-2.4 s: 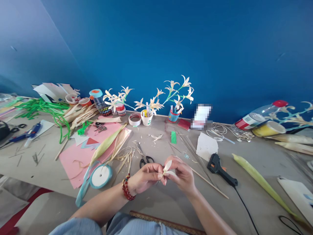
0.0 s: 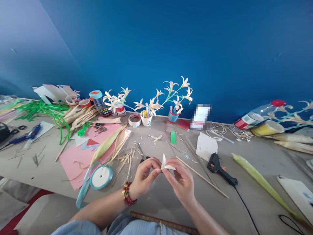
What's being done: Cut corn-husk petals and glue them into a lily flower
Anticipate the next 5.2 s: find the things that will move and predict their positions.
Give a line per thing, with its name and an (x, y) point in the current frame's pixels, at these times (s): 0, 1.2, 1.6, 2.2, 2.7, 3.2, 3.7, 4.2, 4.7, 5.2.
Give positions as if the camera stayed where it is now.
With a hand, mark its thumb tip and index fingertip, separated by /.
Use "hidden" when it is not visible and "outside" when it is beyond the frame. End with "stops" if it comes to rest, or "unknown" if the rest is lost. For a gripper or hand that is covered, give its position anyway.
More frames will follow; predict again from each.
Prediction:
partly assembled corn-husk lily: (164, 166) (164, 166) (164, 165) (164, 166) (163, 164) (163, 163) (158, 158) (158, 158) (159, 159) (159, 162)
left hand: (160, 170)/(159, 173) (160, 170)/(160, 174) (160, 169)/(159, 173) (160, 169)/(159, 173) (158, 167)/(159, 171) (159, 167)/(159, 169) (157, 162)/(157, 165) (157, 163)/(157, 166) (158, 164)/(157, 168) (159, 166)/(158, 169)
right hand: (165, 169)/(164, 171) (165, 168)/(164, 171) (165, 169)/(164, 171) (165, 168)/(164, 172) (163, 170)/(162, 169) (164, 167)/(162, 168) (160, 167)/(158, 166) (159, 166)/(158, 168) (159, 167)/(158, 170) (161, 169)/(162, 173)

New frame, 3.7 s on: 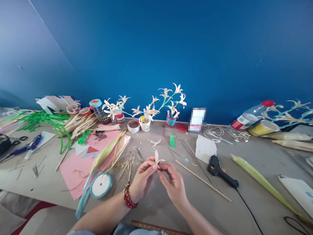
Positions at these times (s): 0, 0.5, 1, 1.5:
right hand: (159, 171)/(157, 170) (158, 170)/(157, 172) (158, 171)/(157, 174) (160, 173)/(161, 177)

